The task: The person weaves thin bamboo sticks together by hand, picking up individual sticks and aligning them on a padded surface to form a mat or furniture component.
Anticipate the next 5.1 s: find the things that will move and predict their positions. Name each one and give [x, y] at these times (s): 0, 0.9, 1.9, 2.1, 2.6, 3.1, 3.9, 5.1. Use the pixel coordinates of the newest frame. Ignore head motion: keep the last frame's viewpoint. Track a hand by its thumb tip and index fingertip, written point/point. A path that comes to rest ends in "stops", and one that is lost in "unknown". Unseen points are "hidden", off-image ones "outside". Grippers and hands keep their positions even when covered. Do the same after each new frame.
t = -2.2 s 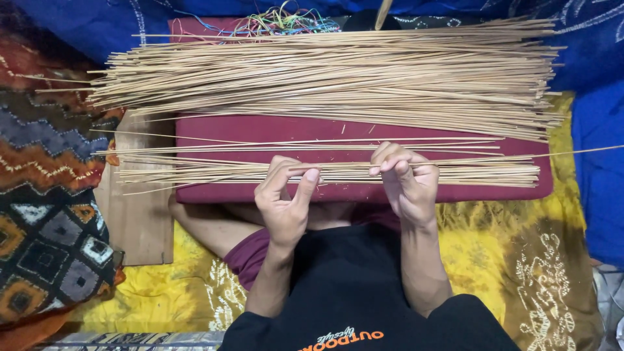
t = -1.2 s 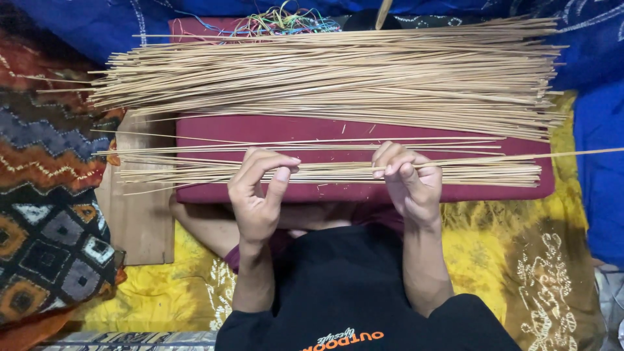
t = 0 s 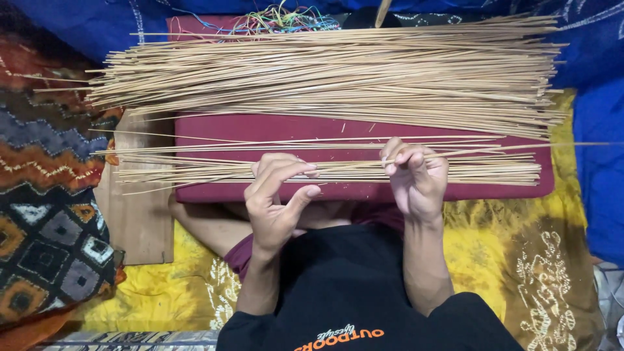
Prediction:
thin bamboo stick: [468, 151] [466, 153] [465, 152] [465, 153] [464, 155] [458, 165] [448, 160] [448, 164]
left hand: [323, 184]/[317, 166] [306, 170]/[306, 169] [308, 180]/[308, 181] [322, 184]/[320, 183] [300, 177]/[313, 171] [313, 172]/[328, 172] [301, 175]/[323, 175] [291, 165]/[301, 161]
right hand: [418, 156]/[398, 165] [410, 159]/[391, 167] [407, 159]/[388, 168] [407, 159]/[388, 168] [403, 161]/[383, 170] [374, 165]/[354, 172] [355, 167]/[355, 184] [394, 164]/[378, 166]

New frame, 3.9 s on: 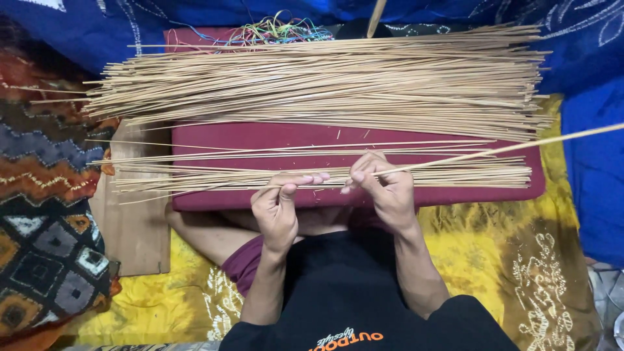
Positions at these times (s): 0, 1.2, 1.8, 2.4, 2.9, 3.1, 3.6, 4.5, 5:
thin bamboo stick: [439, 163] [439, 167] [437, 163] [443, 153] [443, 160] [440, 164] [420, 160] [440, 182] [441, 169]
left hand: [296, 180]/[318, 180] [285, 170]/[296, 166] [310, 178]/[295, 165] [302, 175]/[314, 173] [318, 174]/[319, 167] [308, 172]/[299, 163] [328, 175]/[323, 178] [308, 172]/[300, 173] [314, 173]/[310, 174]
right hand: [349, 171]/[349, 188] [387, 168]/[372, 170] [393, 164]/[377, 171] [390, 159]/[373, 166] [380, 161]/[364, 164] [375, 165]/[361, 165] [370, 162]/[358, 169] [358, 181]/[353, 181] [370, 173]/[357, 175]

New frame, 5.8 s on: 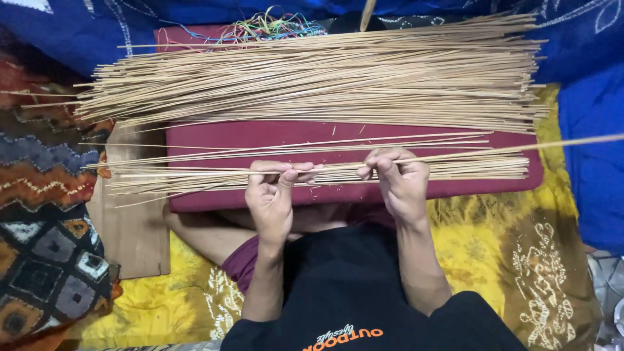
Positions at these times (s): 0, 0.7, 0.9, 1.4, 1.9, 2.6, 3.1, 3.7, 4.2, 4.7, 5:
thin bamboo stick: [405, 160] [387, 158] [385, 157] [385, 158] [377, 167] [354, 167] [344, 164] [338, 168] [334, 174] stops
left hand: [290, 166]/[288, 169] [323, 176]/[333, 182] [329, 174]/[331, 172] [334, 172]/[339, 174] [301, 167]/[328, 162] [305, 168]/[309, 164] [304, 169]/[302, 167] [302, 171]/[295, 171] [318, 170]/[308, 175] [311, 173]/[302, 176] [321, 170]/[299, 171]
right hand: [381, 160]/[370, 163] [397, 154]/[382, 159] [399, 151]/[384, 158] [396, 153]/[383, 157] [360, 165]/[353, 169] [373, 157]/[368, 166] [369, 160]/[360, 166] [364, 165]/[355, 165] [342, 176]/[335, 179] [357, 173]/[340, 173] [361, 167]/[346, 171]

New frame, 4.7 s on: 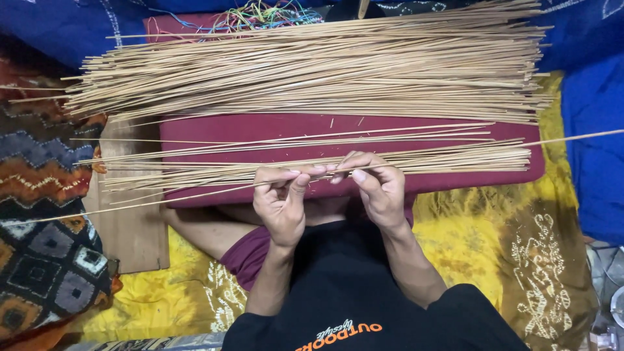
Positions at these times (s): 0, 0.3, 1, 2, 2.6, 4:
left hand: [308, 172]/[299, 175] [318, 169]/[295, 170] [331, 177]/[290, 175] [329, 180]/[292, 174] [332, 182]/[294, 174] [330, 176]/[301, 172]

